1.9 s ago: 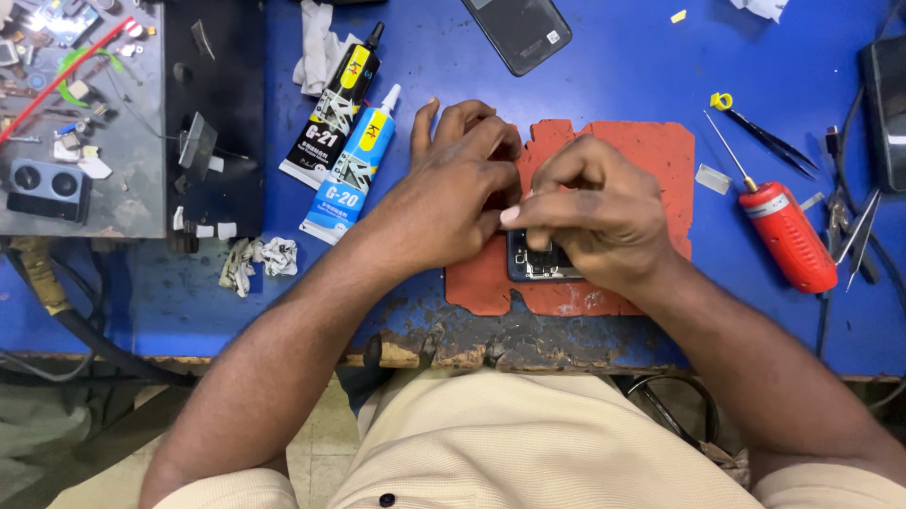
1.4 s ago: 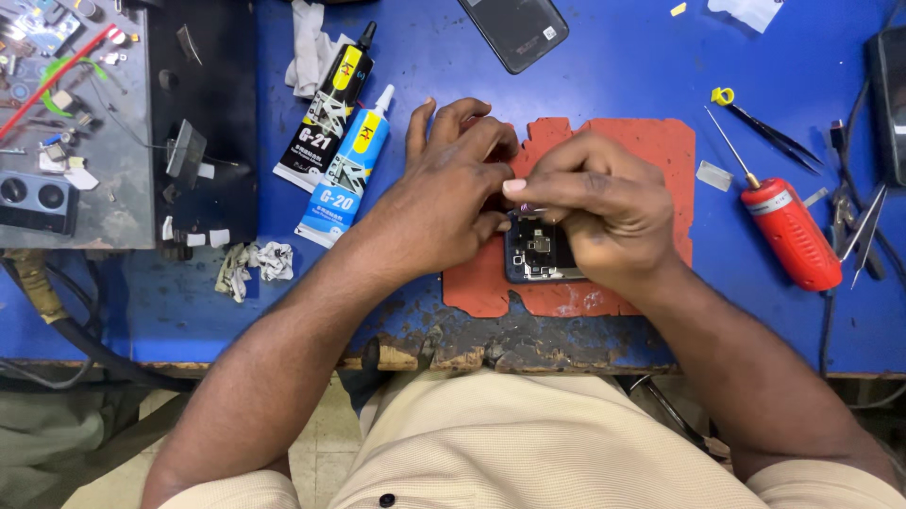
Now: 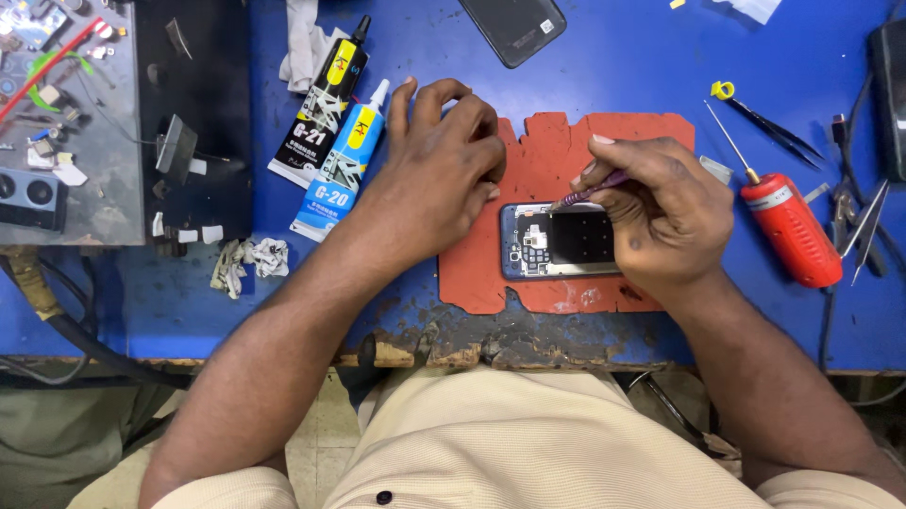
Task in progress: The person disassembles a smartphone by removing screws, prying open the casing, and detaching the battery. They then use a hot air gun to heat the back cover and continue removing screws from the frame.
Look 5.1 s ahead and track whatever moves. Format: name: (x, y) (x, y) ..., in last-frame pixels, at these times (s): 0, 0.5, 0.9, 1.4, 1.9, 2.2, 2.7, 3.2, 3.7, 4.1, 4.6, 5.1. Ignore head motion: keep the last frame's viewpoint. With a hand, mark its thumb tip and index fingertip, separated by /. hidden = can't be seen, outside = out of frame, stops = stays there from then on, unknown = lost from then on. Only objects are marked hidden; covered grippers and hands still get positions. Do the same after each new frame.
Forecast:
purple-handled precision tool: (592, 189) (589, 191) (582, 196) (574, 202) (566, 208) (570, 204) (590, 202) (588, 223) (576, 227) (573, 228) (569, 229) (565, 231)
left hand: (491, 193)/(486, 181) (511, 221)/(517, 200) (512, 222)/(518, 204) (514, 222)/(518, 203) (512, 222)/(518, 206) (513, 224)/(516, 206) (532, 230)/(534, 203) (501, 193)/(497, 166) (512, 227)/(520, 198) (510, 225)/(519, 198) stops
right hand: (590, 178)/(597, 141) (584, 182)/(590, 150) (569, 209)/(563, 195) (576, 200)/(559, 181) (574, 201)/(563, 184) (586, 194)/(560, 179) (591, 193)/(591, 163) (587, 210)/(586, 184) (586, 216)/(579, 194) (558, 240)/(562, 222) (563, 241)/(550, 221) (578, 225)/(556, 213)

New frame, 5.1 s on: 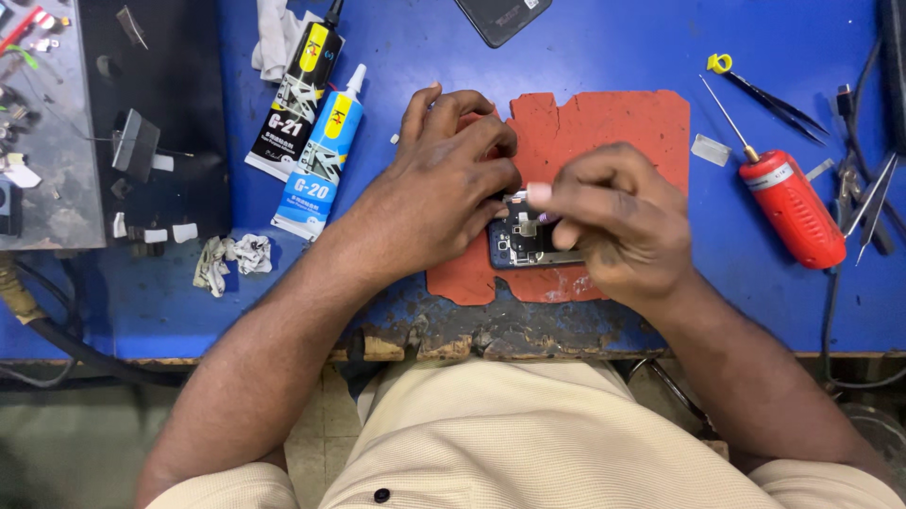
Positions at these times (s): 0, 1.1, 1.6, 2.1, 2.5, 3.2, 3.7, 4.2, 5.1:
smartphone body with screen and battery: (541, 240) (541, 240) (541, 240) (541, 240) (534, 232) (555, 284) (544, 299) (481, 245) (198, 285)
blue phone housing frame: (541, 240) (541, 240) (541, 240) (541, 240) (534, 232) (553, 306) (539, 322) (469, 260) (194, 307)
purple-handled precision tool: (545, 218) (618, 193) (665, 166) (680, 182) (692, 195) stops
left hand: (499, 209)/(508, 186) (513, 209)/(509, 189) (509, 182)/(506, 167) (432, 94)/(440, 83) (373, 139)/(382, 138) (479, 253)/(487, 237) (468, 275)/(477, 253) outside (31, 265)/outside
right hand: (563, 213)/(538, 201) (616, 178)/(642, 143) (653, 154)/(705, 128) (623, 217)/(619, 159) (587, 250)/(568, 185) (625, 249)/(558, 197) (628, 252)/(562, 200) (563, 231)/(538, 161) (337, 243)/(317, 137)

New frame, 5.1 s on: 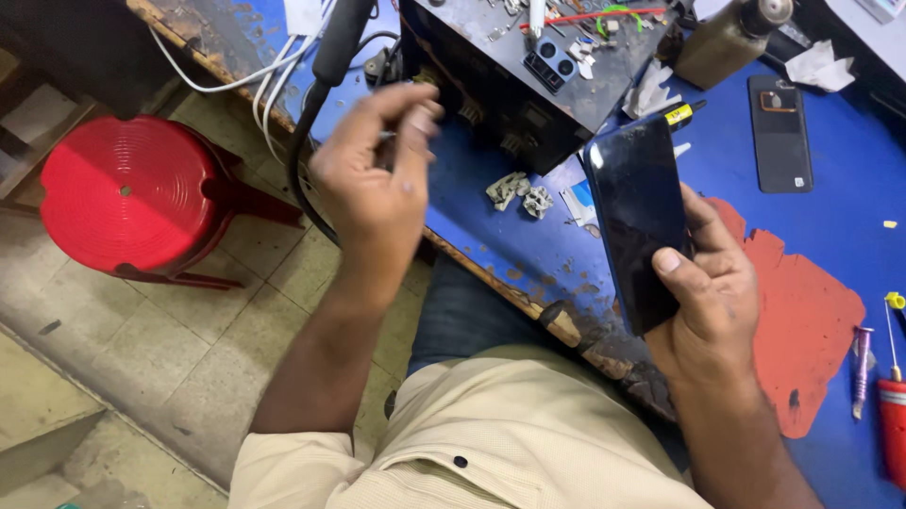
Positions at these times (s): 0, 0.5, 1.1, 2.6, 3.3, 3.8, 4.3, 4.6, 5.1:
smartphone body with screen and battery: (638, 222) (636, 223) (635, 218) (621, 196) (614, 201) (686, 267) (699, 337) (745, 338) (780, 353)
blue phone housing frame: (602, 230) (598, 229) (597, 230) (597, 202) (611, 105) (699, 194) (722, 289) (772, 270) (740, 337)
SIM ejector pin on orange cord: hidden (450, 89) (498, 168) (569, 145) (553, 150) hidden hidden hidden hidden
SIM card tray: hidden hidden hidden hidden hidden hidden (722, 283) (748, 267) (785, 245)
left hand: (432, 114)/(436, 90) (452, 107)/(448, 78) (493, 161)/(514, 131) (563, 157)/(557, 143) (550, 162)/(543, 158) (625, 224)/(633, 210) (678, 273)/(684, 270) (732, 283)/(736, 269) (719, 216)/(726, 212)
right hand: (659, 255)/(665, 185) (649, 256)/(658, 184) (650, 248)/(658, 176) (638, 228)/(627, 169) (598, 239)/(674, 156) (667, 305)/(771, 261) (688, 368)/(774, 364) (744, 369)/(815, 339) (781, 379)/(841, 348)

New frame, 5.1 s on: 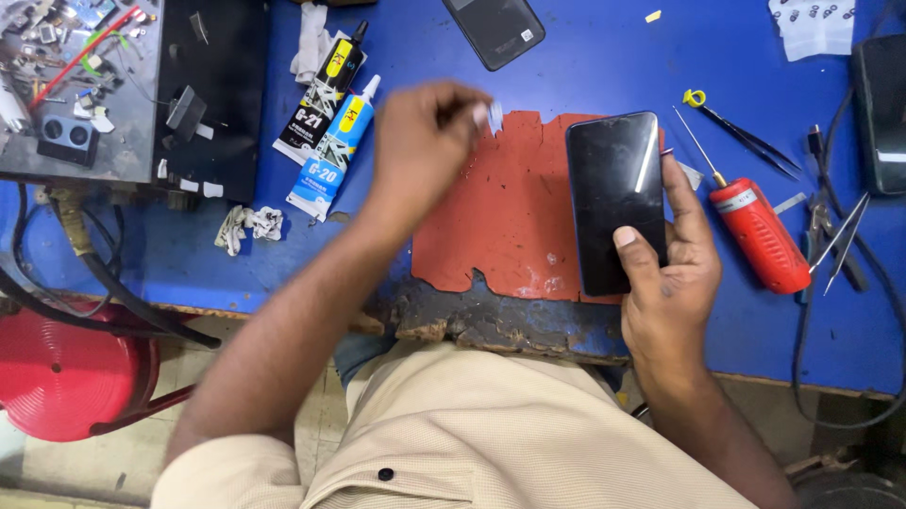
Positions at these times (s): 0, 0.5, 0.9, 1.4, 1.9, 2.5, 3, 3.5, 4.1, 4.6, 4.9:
smartphone body with screen and battery: (617, 202) (624, 209) (536, 196) (534, 191) (535, 194) (539, 204) (532, 188) (544, 184) (567, 206) (601, 226) (492, 196)
blue phone housing frame: (573, 209) (579, 212) (545, 191) (543, 189) (544, 191) (559, 208) (543, 177) (554, 173) (581, 186) (486, 186) (490, 190)
SIM card tray: (491, 117) (519, 23) stops
left hand: (482, 106)/(487, 97) (480, 2)/(474, 11) (544, 162)/(510, 108) (535, 162)/(501, 116) (542, 165)/(503, 126) (553, 182)/(514, 131) (566, 197)/(526, 139) (549, 223)/(541, 146) (597, 237)/(578, 167) (575, 235)/(632, 144) (596, 235)/(644, 157)
right hand: (616, 233)/(665, 162) (626, 244)/(683, 175) (571, 252)/(625, 180) (598, 260)/(632, 193) (595, 258)/(630, 201) (592, 258)/(614, 206) (584, 251)/(608, 197) (577, 211)/(596, 162) (609, 197)/(651, 148) (628, 212)/(679, 135) (622, 188)/(677, 127)

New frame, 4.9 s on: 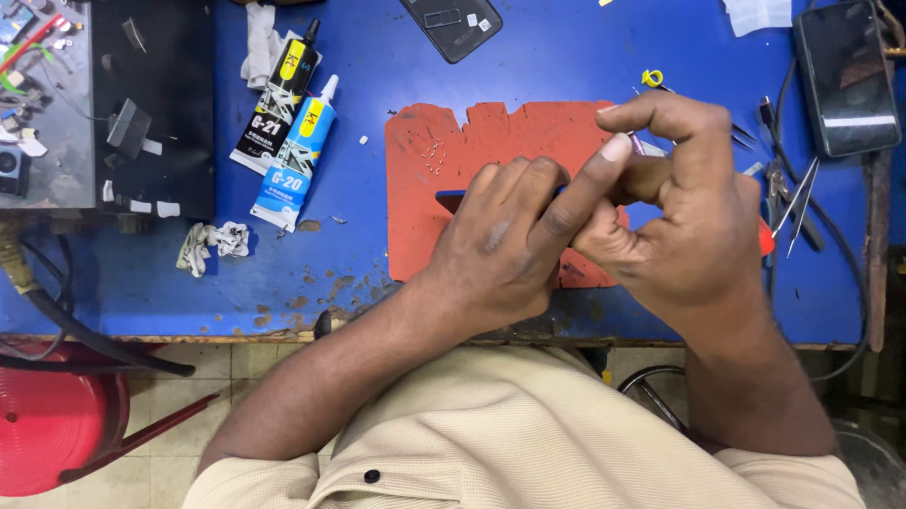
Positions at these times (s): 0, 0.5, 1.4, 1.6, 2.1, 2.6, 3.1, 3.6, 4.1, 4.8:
smartphone body with screen and battery: (453, 201) (568, 184) (492, 199) (495, 200) (478, 179) (490, 188) (493, 186) (496, 181) (539, 191) (560, 197)
blue phone housing frame: (450, 195) (570, 148) (504, 198) (508, 198) (482, 166) (492, 172) (497, 167) (501, 165) (546, 179) (560, 179)
left hand: (566, 229)/(600, 150) (544, 226)/(484, 97) (497, 171)/(450, 145) (504, 171)/(456, 143) (513, 186)/(463, 152) (486, 217)/(472, 154) (525, 211)/(490, 156) (540, 203)/(502, 162) (554, 219)/(536, 152) (556, 231)/(602, 175)
right hand: (584, 181)/(632, 116) (667, 177)/(709, 102) (548, 241)/(584, 203) (548, 232)/(575, 192) (526, 216)/(554, 171) (530, 205)/(549, 152) (521, 193)/(546, 136) (513, 178)/(548, 125) (587, 193)/(617, 118) (604, 204)/(619, 113)

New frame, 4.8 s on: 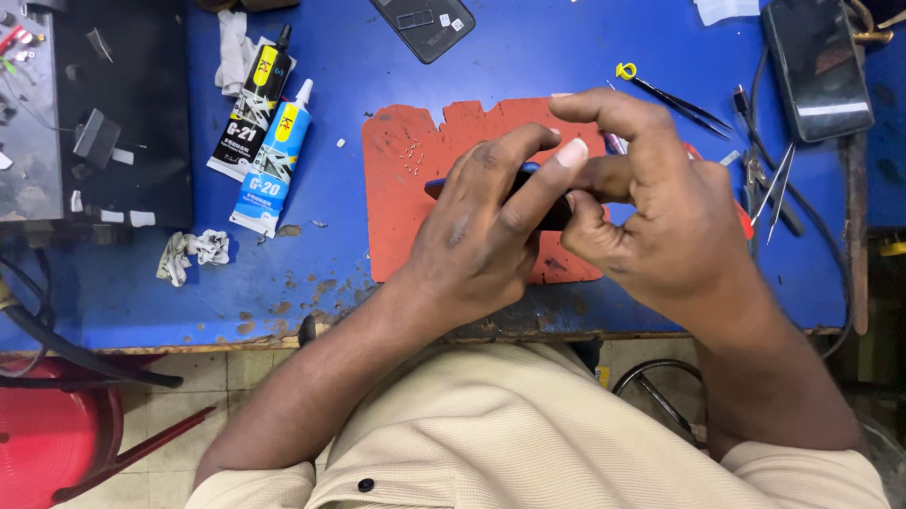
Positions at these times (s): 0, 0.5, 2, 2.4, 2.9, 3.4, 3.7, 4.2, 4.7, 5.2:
smartphone body with screen and battery: (531, 188) (445, 191) (422, 203) (422, 220) (420, 212) (419, 219) (425, 227) (445, 238) (447, 237) (454, 229)
blue phone housing frame: (528, 170) (443, 184) (425, 201) (427, 209) (484, 101) (559, 55) (532, 69) stops
left hand: (531, 223)/(568, 164) (555, 219)/(586, 165) (311, 175)/(369, 125) (295, 178)/(371, 124) (304, 169)/(371, 113) (307, 161)/(392, 124) (325, 158)/(413, 128) (375, 164)/(471, 146) (370, 175)/(466, 148) (391, 204)/(477, 173)
right hand: (576, 194)/(584, 100) (561, 164)/(581, 105) (472, 286)/(480, 218) (471, 282)/(468, 207) (549, 146)/(538, 94) (593, 87)/(618, 34) (528, 163)/(535, 154) (494, 211)/(480, 194) (482, 218)/(482, 198) (491, 222)/(498, 200)

